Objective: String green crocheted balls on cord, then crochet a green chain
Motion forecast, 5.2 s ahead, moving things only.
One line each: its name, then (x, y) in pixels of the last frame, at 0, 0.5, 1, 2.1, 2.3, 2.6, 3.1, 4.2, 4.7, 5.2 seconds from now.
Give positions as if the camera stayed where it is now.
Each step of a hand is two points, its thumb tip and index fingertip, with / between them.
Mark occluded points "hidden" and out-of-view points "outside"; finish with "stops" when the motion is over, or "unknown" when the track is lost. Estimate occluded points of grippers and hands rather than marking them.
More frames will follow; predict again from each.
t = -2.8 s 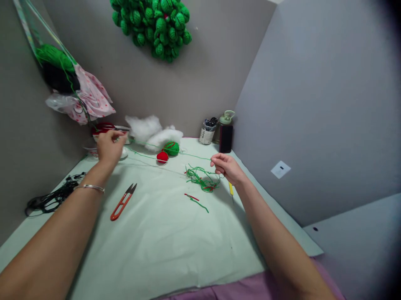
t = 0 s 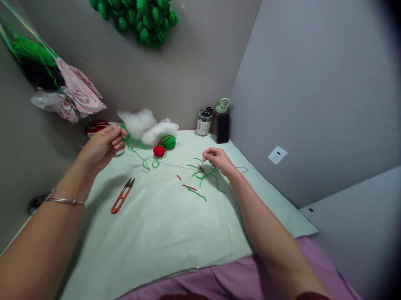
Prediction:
orange thread snips: (123, 196) (123, 196) (123, 196) (123, 196) (123, 196) (123, 196) (123, 196) (98, 191) (99, 181) (99, 181)
yellow crochet hook: (229, 182) (229, 182) (229, 182) (229, 182) (229, 182) (229, 182) (210, 166) (199, 158) (197, 161) (171, 177)
long green yarn strand: (135, 150) (140, 192) (139, 190) (139, 190) (139, 190) (139, 190) (139, 190) (169, 172) (169, 174) (163, 174)
bunch of green and red yarn scraps: (206, 174) (201, 176) (200, 174) (218, 179) (248, 173) (247, 181) stops
left hand: (121, 128)/(123, 136) (158, 168)/(157, 164) unknown
right hand: (203, 155)/(204, 156) (197, 163)/(195, 166) (193, 162)/(194, 167) (219, 170)/(218, 172) (245, 163)/(244, 162) (254, 157)/(252, 157) (216, 169)/(212, 165) (197, 158)/(199, 160) (195, 159)/(192, 163) (176, 178)/(172, 180)

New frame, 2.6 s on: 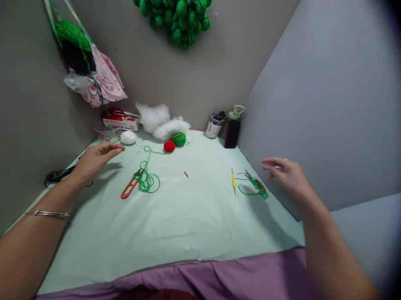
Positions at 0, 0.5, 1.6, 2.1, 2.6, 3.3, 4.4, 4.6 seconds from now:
orange thread snips: (131, 185) (131, 185) (114, 175) (119, 165) stops
yellow crochet hook: (233, 181) (219, 167) (215, 158) (211, 161) (182, 173) (242, 155) (204, 170) (208, 169)
long green yarn strand: (148, 180) (148, 180) (180, 167) (178, 169) (172, 168) (202, 157) (185, 177) (171, 166)
left hand: (123, 150)/(123, 150) (128, 159)/(124, 161) (116, 177)/(107, 178) unknown
right hand: (262, 166)/(259, 165) (222, 172)/(218, 167) (207, 159)/(209, 161) (205, 159)/(201, 162) (184, 174)/(180, 176) (238, 145)/(241, 149) (195, 173)/(196, 174) (197, 170)/(199, 173)

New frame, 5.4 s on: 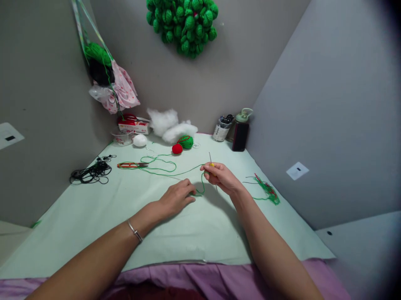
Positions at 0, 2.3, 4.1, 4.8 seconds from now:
yellow crochet hook: (212, 166) (237, 167) (211, 174) (209, 176)
long green yarn strand: (179, 173) (161, 170) (173, 167) (177, 168)
left hand: (192, 197)/(195, 198) (192, 186)/(189, 189) (166, 146)/(166, 147) (169, 146)/(168, 142)
right hand: (204, 165)/(202, 170) (230, 166)/(227, 166) (196, 174)/(199, 182) (194, 175)/(197, 183)

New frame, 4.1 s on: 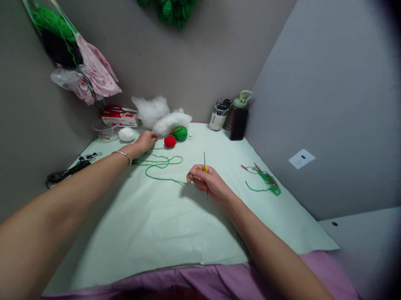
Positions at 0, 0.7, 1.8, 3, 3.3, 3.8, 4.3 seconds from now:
left hand: (157, 140)/(157, 141) (159, 140)/(159, 135) (192, 176)/(196, 186) (186, 174)/(184, 178) (187, 177)/(183, 180) (189, 180)/(188, 178) (190, 179)/(187, 182)
right hand: (189, 171)/(192, 179) (187, 172)/(190, 180) (194, 164)/(196, 161) (184, 176)/(187, 178) (183, 175)/(189, 177) (185, 173)/(188, 174) (183, 173)/(187, 174)

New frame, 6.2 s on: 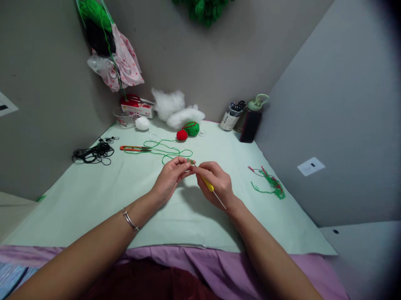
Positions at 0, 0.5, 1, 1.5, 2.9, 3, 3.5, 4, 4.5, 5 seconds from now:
yellow crochet hook: (208, 185) (218, 171) (222, 164) (224, 161) (212, 154) (214, 155) (218, 158) (219, 163) (227, 161) (224, 164)
left hand: (194, 162)/(190, 165) (199, 167)/(196, 172) (198, 166)/(194, 170) (198, 166)/(192, 169) (197, 165)/(192, 169) (196, 165)/(192, 168) (192, 161)/(188, 163) (195, 164)/(190, 168) (195, 165)/(190, 166) (197, 167)/(193, 168)
right hand: (201, 174)/(189, 171) (202, 169)/(196, 169) (206, 165)/(201, 167) (209, 162)/(205, 164) (209, 160)/(213, 147) (211, 159)/(211, 148) (226, 151)/(218, 155) (205, 164)/(202, 165) (221, 157)/(213, 161) (208, 162)/(208, 162)

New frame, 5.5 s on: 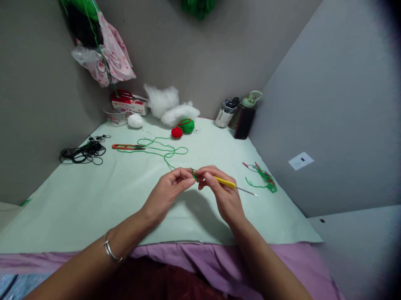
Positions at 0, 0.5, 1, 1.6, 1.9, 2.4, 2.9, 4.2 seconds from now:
yellow crochet hook: (225, 182) (225, 203) (228, 201) (234, 215) (229, 218) (230, 220) (230, 211) (241, 201)
long green yarn strand: (167, 152) (170, 155) (172, 156) stops
left hand: (197, 178)/(191, 184) (197, 195)/(195, 200) (189, 185)/(184, 195) (195, 192)/(205, 197) (203, 198)/(205, 184) (201, 196)/(201, 178) (201, 207)/(194, 166) (200, 193)/(200, 178)
right hand: (205, 173)/(195, 174) (200, 191)/(204, 190) (205, 190)/(209, 190) (207, 197)/(211, 200) (204, 199)/(205, 200) (209, 199)/(201, 198) (204, 206)/(202, 206) (221, 194)/(215, 195)

